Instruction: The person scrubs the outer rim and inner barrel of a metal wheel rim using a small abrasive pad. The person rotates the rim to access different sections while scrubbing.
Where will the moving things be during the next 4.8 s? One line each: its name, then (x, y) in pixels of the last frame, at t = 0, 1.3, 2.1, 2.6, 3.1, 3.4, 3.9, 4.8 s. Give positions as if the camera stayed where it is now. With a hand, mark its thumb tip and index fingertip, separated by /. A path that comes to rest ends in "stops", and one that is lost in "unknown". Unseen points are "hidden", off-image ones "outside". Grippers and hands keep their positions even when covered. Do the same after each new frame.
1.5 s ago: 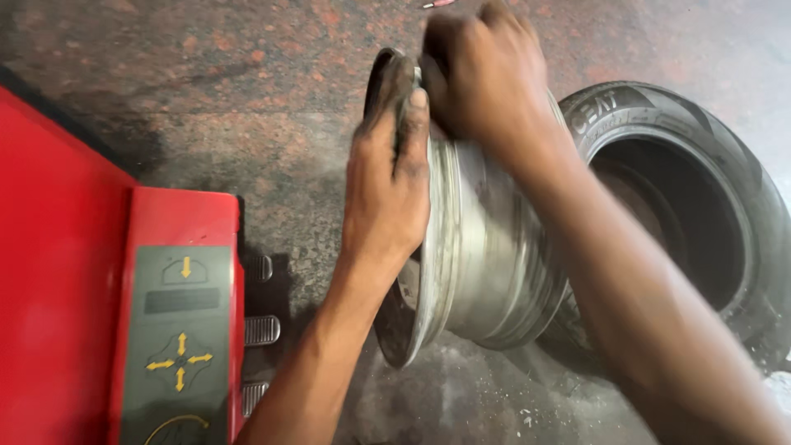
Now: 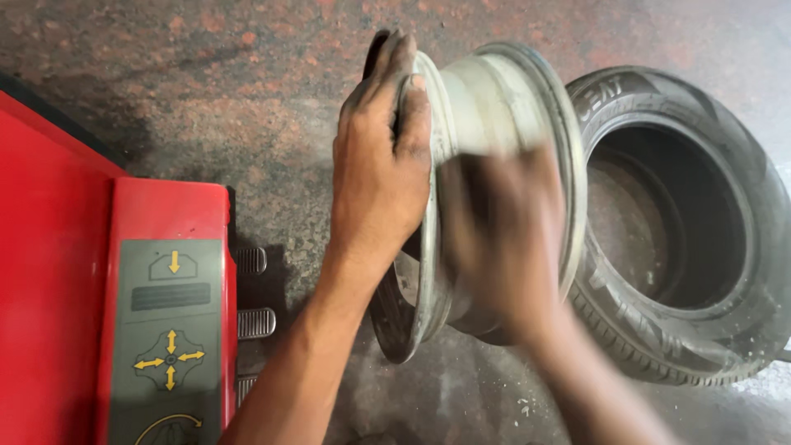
small dark abrasive pad: (472, 183) (468, 142) (466, 85) (470, 107) (470, 224) (452, 48) (455, 79) (447, 44)
left hand: (414, 87)/(405, 36) (412, 83)/(404, 36) (420, 47)/(411, 40) (415, 51)/(411, 42) (414, 56)/(407, 21) (416, 78)/(412, 23) (410, 71)/(403, 31) (423, 90)/(415, 46)
right hand: (449, 169)/(451, 161) (440, 151)/(447, 152) (465, 109)/(475, 107) (458, 126)/(465, 120) (449, 185)/(454, 184) (428, 59)/(441, 45) (438, 90)/(452, 67) (429, 62)/(443, 39)

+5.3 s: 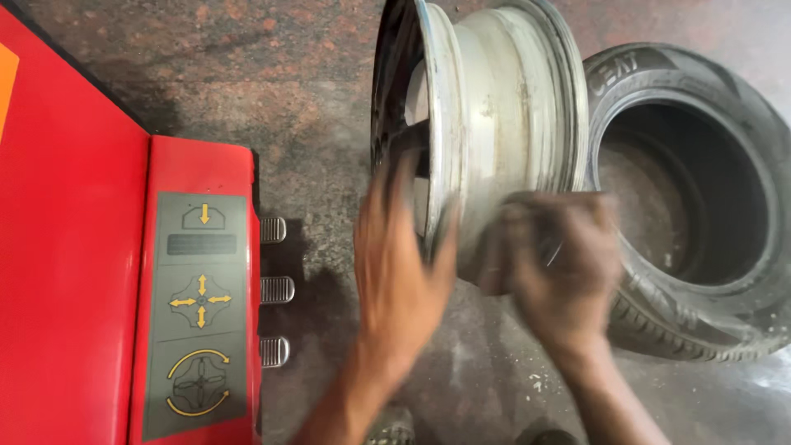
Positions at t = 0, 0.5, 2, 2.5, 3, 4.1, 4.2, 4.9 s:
silver metal wheel rim: (480, 138) (468, 137) (463, 141) (458, 139) (463, 133) (456, 133) (459, 139) (457, 124)
small dark abrasive pad: (534, 235) (527, 163) (437, 13) (431, 17) (454, 93) (455, 94) (429, 1) (465, 135)
left hand: (453, 205)/(403, 153) (433, 256)/(406, 226) (398, 24)/outside (392, 20)/outside (394, 18)/outside (401, 40)/(378, 1) (404, 44)/outside (404, 43)/outside
right hand: (507, 211)/(513, 202) (511, 148)/(524, 129) (420, 25)/(430, 14) (419, 33)/(421, 25) (433, 87)/(438, 85) (431, 74)/(433, 65) (410, 13)/(418, 7) (444, 113)/(448, 102)

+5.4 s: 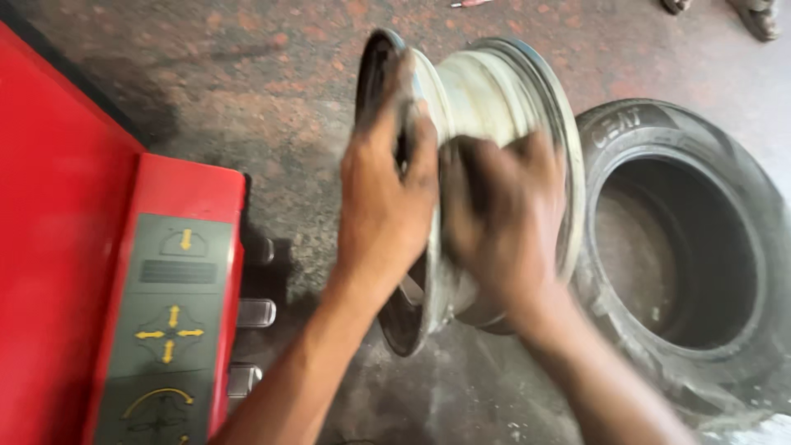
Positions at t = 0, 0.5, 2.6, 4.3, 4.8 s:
silver metal wheel rim: (470, 185) (471, 201) (486, 189) (483, 196) (483, 186)
small dark abrasive pad: (470, 171) (474, 147) hidden (502, 109) (485, 75)
left hand: (418, 107)/(402, 50) (425, 135)/(415, 78) (426, 55)/(421, 43) (448, 110)/(415, 47) (435, 96)/(417, 31)
right hand: (454, 166)/(462, 157) (455, 144)/(466, 133) unknown

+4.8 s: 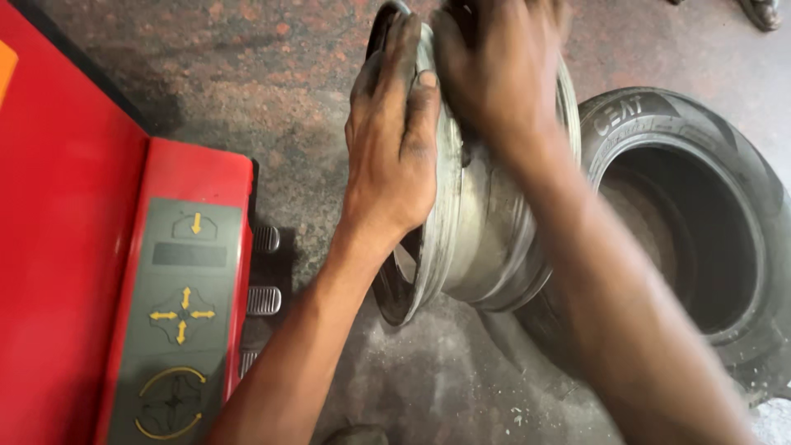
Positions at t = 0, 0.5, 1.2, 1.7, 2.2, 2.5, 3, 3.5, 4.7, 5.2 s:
silver metal wheel rim: (475, 173) (476, 171) (470, 143) (471, 146) (481, 151) (478, 143) (478, 149) (473, 154) (477, 150) (472, 146)
small dark abrasive pad: (478, 65) (462, 31) (465, 186) (472, 102) (476, 20) (484, 216) (483, 118) (472, 92) (472, 202) (475, 146)
left hand: (428, 83)/(413, 20) (427, 79)/(418, 21) (414, 51)/outside (419, 56)/outside (431, 61)/outside (424, 46)/outside (434, 53)/outside (424, 55)/(410, 6) (422, 51)/outside (427, 79)/(418, 29)

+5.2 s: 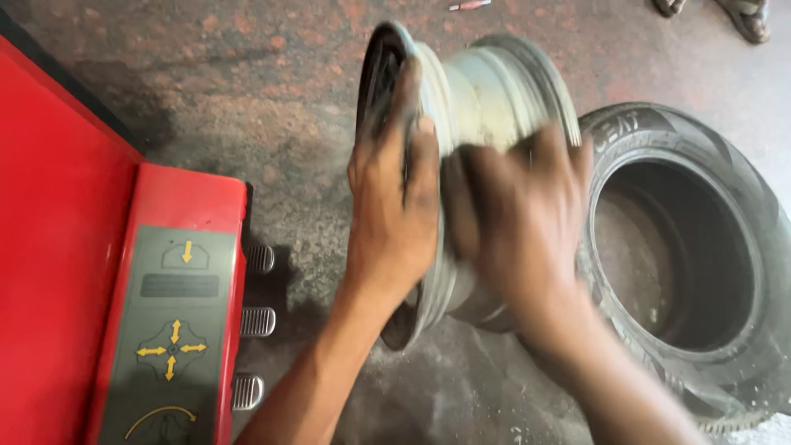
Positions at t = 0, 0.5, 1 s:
small dark abrasive pad: (472, 179) (471, 126) (459, 62)
left hand: (422, 120)/(413, 67) (427, 132)/(415, 79) (436, 136)/(415, 69)
right hand: (455, 170)/(469, 165) (448, 118)/(463, 122) (444, 59)/(455, 62)

